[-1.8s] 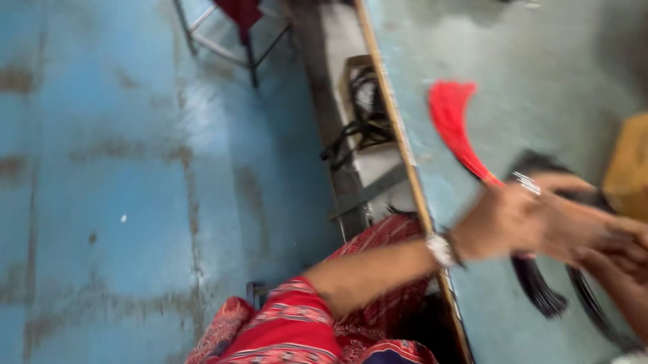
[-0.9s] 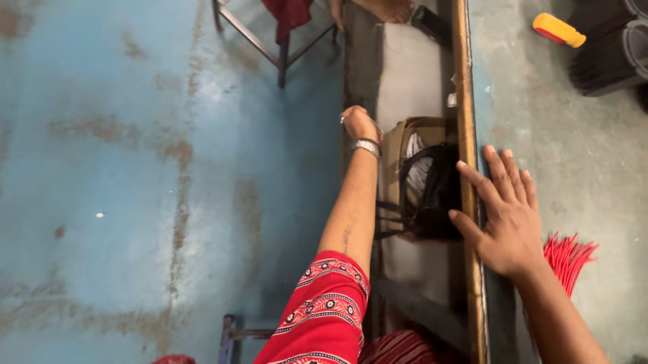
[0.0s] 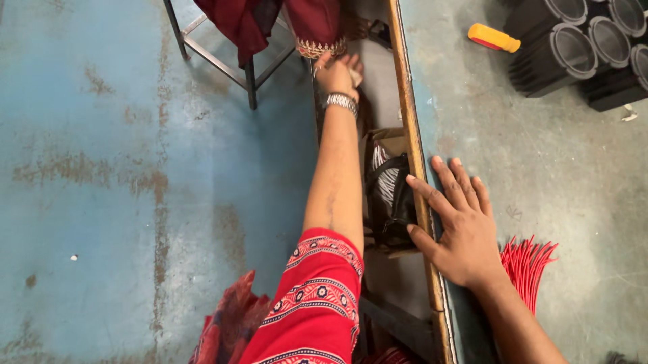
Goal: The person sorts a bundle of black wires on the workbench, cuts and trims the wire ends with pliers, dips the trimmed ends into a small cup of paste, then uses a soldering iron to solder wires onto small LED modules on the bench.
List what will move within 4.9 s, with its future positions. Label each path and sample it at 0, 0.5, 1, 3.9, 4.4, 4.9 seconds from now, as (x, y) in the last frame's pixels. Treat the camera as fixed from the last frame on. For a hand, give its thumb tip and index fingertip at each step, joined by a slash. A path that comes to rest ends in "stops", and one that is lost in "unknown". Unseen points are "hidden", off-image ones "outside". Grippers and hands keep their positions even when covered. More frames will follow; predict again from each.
small folded paper: (355, 78) (332, 123) (340, 118) hidden hidden hidden
left hand: (342, 53)/(323, 39) (334, 113)/(335, 102) (336, 104)/(332, 109) outside outside outside

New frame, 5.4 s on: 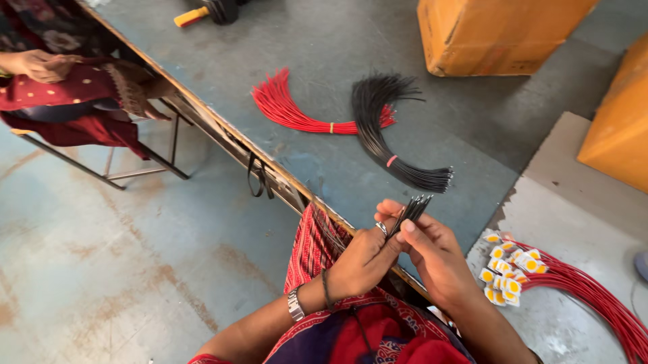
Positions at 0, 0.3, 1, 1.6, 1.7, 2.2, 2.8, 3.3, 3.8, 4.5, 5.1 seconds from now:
small loose bunch of black wires: (397, 224) (420, 223) (440, 239) (481, 254) (481, 256) (479, 269) (469, 278) (459, 283) (463, 301) (447, 316) (453, 309)
left hand: (403, 235)/(406, 237) (407, 236)/(410, 242) (438, 249)/(436, 252) (475, 267)/(471, 266) (476, 269)/(466, 273) (478, 281)/(466, 288) (470, 292)/(463, 295) (457, 289)/(466, 294) (460, 308)/(462, 311) (444, 323)/(440, 319) (448, 317)/(449, 316)
right hand: (408, 224)/(389, 210) (427, 220)/(413, 215) (452, 236)/(463, 204) (497, 250)/(501, 226) (495, 253)/(497, 227) (492, 264)/(487, 256) (492, 280)/(492, 253) (472, 291)/(450, 278) (474, 297)/(450, 286) (460, 318)/(446, 303) (463, 312)/(455, 295)

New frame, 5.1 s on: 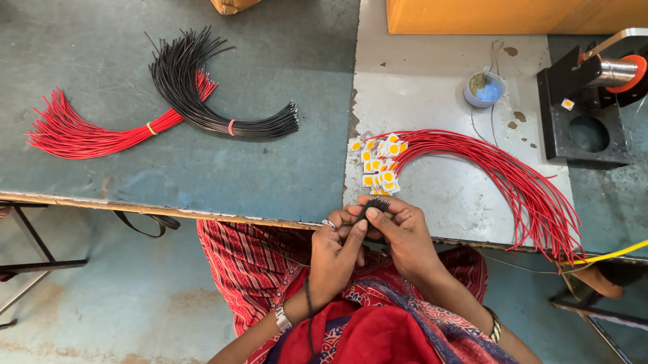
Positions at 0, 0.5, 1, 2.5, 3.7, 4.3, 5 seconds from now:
small loose bunch of black wires: (364, 214) (363, 209) (212, 214) (315, 95) (309, 96) (318, 95) (310, 96)
small open cardboard box: (235, 6) (235, 6) (235, 6) (235, 6) (235, 6) outside outside
left hand: (363, 224)/(364, 223) (360, 217)/(365, 235) (204, 223)/(219, 237) (382, 90)/(376, 98) (380, 104)/(384, 101) (391, 98)/(383, 106) (380, 100)/(375, 105)
right hand: (372, 212)/(362, 202) (366, 208)/(356, 192) (309, 162)/(294, 134) (392, 202)/(385, 196) (318, 60)/(290, 22) outside outside

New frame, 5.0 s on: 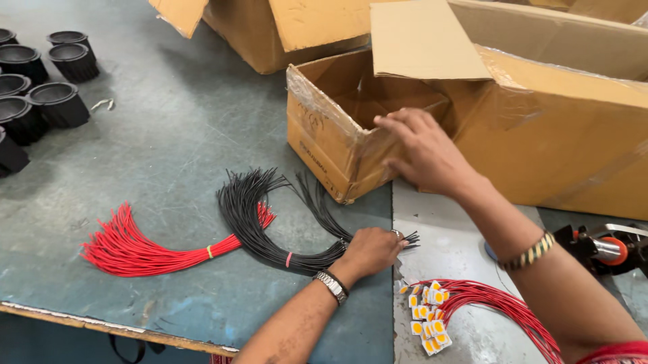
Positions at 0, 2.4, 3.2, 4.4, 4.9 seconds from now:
small loose bunch of black wires: (339, 231) hidden (323, 234) (327, 237) (333, 241)
bunch of red wires with LED modules: (491, 296) (501, 310) (499, 308) (542, 316) (536, 307)
right hand: (390, 165)/(378, 124) (496, 323)/(495, 317) (482, 323)/(484, 297) (517, 304)/(513, 284) (488, 300)/(477, 286)

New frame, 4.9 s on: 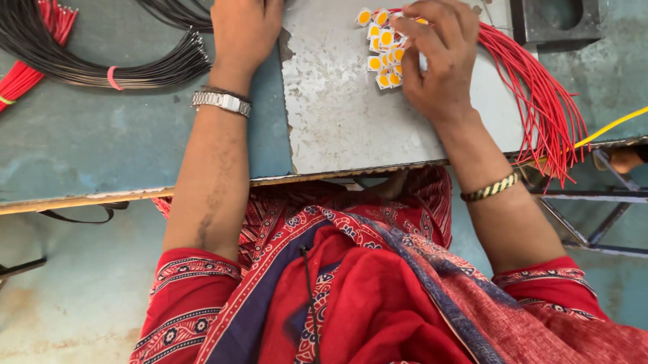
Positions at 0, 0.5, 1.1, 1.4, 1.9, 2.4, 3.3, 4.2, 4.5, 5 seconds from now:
small loose bunch of black wires: (204, 23) (213, 26) (252, 53) (258, 53) (258, 23) (261, 29) (261, 29) (257, 30) (256, 31) (251, 31)
right hand: (418, 45)/(401, 28) (425, 46)/(404, 34) (429, 49)/(415, 43) (427, 23)/(413, 15) unknown

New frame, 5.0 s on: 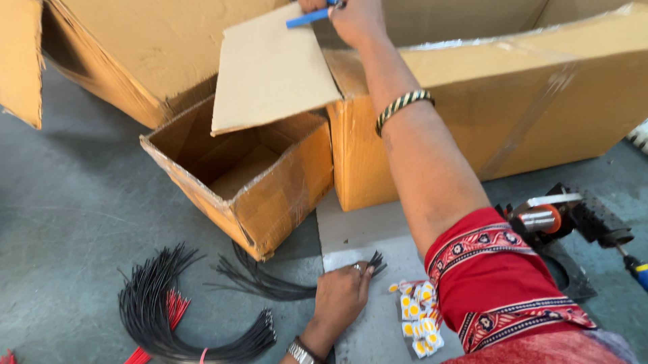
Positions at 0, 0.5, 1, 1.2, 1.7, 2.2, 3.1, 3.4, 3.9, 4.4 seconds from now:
small loose bunch of black wires: (299, 291) (297, 294) (300, 286) (302, 283) (297, 291) (290, 331) outside outside stops
blue-handled cutting pliers: (319, 14) (325, 49) (332, 89) (336, 106) (344, 262) outside outside outside outside outside
left hand: (371, 270)/(366, 271) (371, 274)/(364, 277) (373, 264)/(369, 266) (372, 262)/(368, 265) (356, 257)/(355, 254) unknown

